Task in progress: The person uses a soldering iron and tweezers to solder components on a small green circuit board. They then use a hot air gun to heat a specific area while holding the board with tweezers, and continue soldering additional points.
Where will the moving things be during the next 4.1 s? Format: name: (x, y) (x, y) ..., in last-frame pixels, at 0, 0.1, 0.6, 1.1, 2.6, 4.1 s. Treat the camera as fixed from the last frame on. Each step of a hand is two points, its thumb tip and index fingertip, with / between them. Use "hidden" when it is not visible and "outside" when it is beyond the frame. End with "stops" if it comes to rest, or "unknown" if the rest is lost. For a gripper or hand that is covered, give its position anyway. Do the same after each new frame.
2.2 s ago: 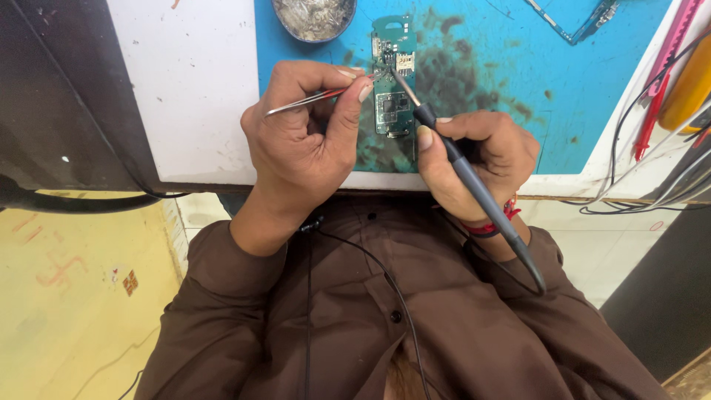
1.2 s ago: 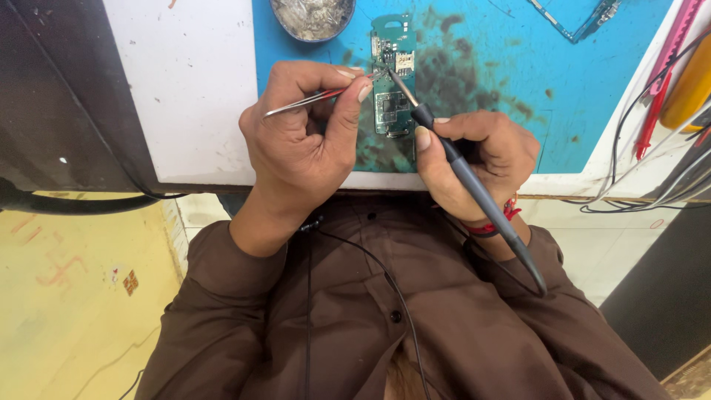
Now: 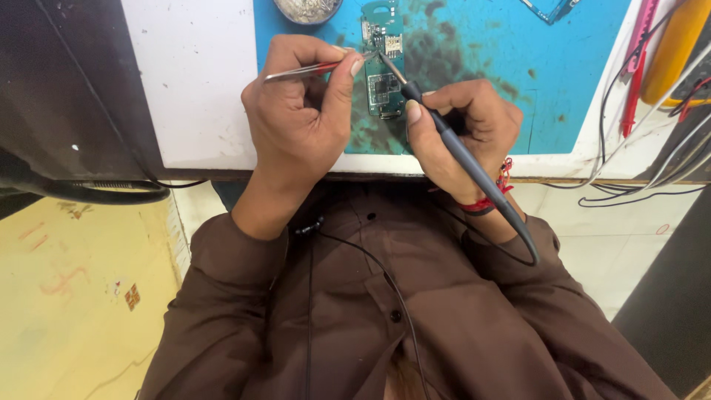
grey soldering iron: (444, 131) (446, 132) (444, 131) (455, 126) (422, 128) (450, 146)
red and silver tweezers: (317, 68) (316, 67) (316, 65) (301, 68) (299, 90) (312, 78)
small green circuit board: (383, 60) (383, 60) (383, 60) (383, 60) (378, 72) (374, 49)
left hand: (353, 57)/(333, 59) (354, 56)/(335, 58) (354, 57)/(340, 61) (342, 60)/(325, 56) (329, 74)/(315, 74) (352, 65)/(334, 66)
right hand: (415, 104)/(436, 102) (416, 102)/(435, 101) (412, 100)/(430, 100) (402, 110)/(435, 71) (397, 103)/(409, 79) (417, 117)/(432, 113)

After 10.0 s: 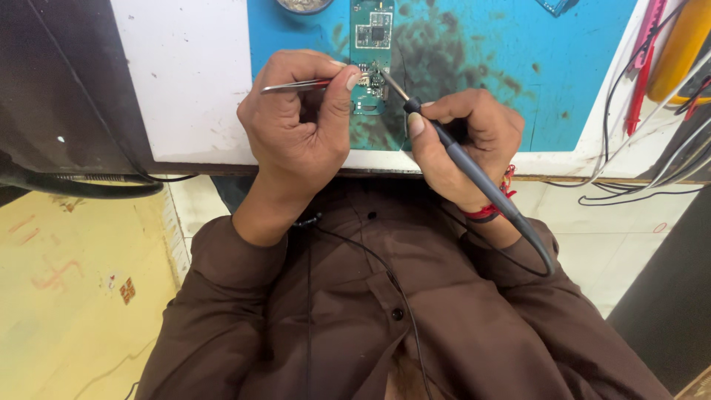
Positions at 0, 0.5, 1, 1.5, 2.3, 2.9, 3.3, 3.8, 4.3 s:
grey soldering iron: (450, 147) (454, 141) (431, 131) (425, 127) (441, 127) (455, 123) (445, 119) (456, 143) (442, 138)
red and silver tweezers: (315, 83) (317, 81) (277, 103) (259, 126) (295, 133) (311, 95) stops
small green circuit board: (371, 56) (371, 56) (382, 82) (385, 100) (393, 67) (382, 63) (377, 60) stops
left hand: (351, 71)/(335, 74) (350, 71)/(335, 73) (294, 99)/(280, 90) (270, 120)/(261, 108) (330, 120)/(317, 104) (346, 76)/(337, 67) (343, 72)/(333, 73) (346, 72)/(337, 69) (348, 71)/(339, 68)
right hand: (418, 116)/(432, 114) (422, 110)/(436, 104) (427, 125)/(410, 78) (401, 123)/(406, 77) (403, 115)/(434, 77) (424, 119)/(456, 59) (423, 99)/(434, 62) (416, 112)/(430, 96) (401, 114)/(417, 100)

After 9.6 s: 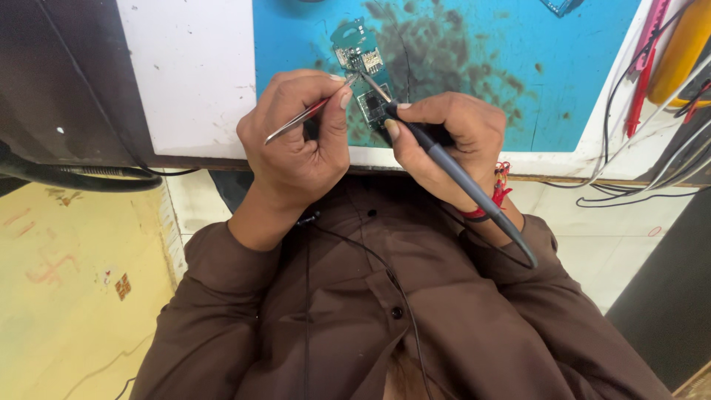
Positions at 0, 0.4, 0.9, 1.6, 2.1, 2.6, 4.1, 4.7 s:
grey soldering iron: (431, 148) (430, 148) (435, 148) (433, 147) (434, 149) (431, 149) (432, 147) (430, 127)
red and silver tweezers: (310, 110) (311, 110) (310, 110) (312, 110) (312, 110) (312, 110) (312, 110) (290, 101)
left hand: (345, 87)/(336, 85) (345, 87)/(336, 85) (346, 88)/(334, 84) (347, 87)/(337, 86) (347, 87)/(337, 87) (347, 87)/(338, 85) (348, 86)/(337, 83) (327, 85)/(317, 80)
right hand: (394, 124)/(408, 111) (392, 124)/(407, 112) (396, 123)/(411, 108) (395, 124)/(410, 110) (394, 124)/(408, 111) (394, 124)/(409, 112) (396, 123)/(409, 108) (379, 127)/(412, 76)

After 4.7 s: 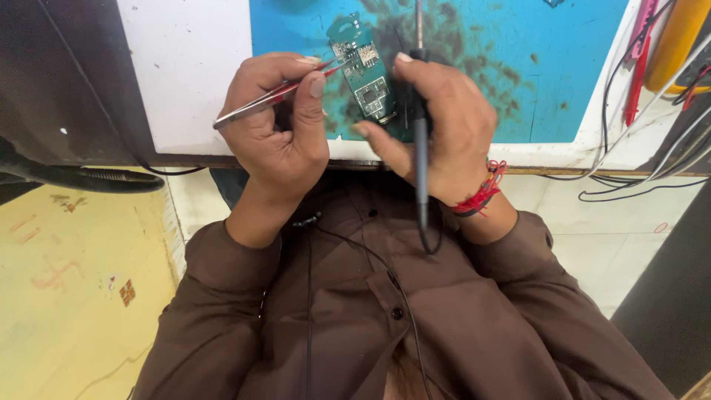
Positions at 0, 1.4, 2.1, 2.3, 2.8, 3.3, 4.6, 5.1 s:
grey soldering iron: (421, 117) (400, 133) (402, 123) (401, 117) (401, 116) (399, 117) (437, 144) (448, 155)
red and silver tweezers: (281, 92) (286, 112) outside outside outside outside (308, 105) (304, 106)
small green circuit board: (363, 70) (371, 115) (371, 85) (370, 78) stops
left hand: (317, 75)/(308, 71) (318, 108)/(304, 96) outside outside outside outside (343, 84)/(333, 80) (342, 84)/(332, 80)
right hand: (371, 119)/(400, 65) (341, 173)/(384, 72) (358, 138)/(375, 68) (357, 134)/(375, 62) (356, 133)/(375, 60) (356, 133)/(371, 62) (405, 118)/(424, 101) (419, 128)/(435, 122)

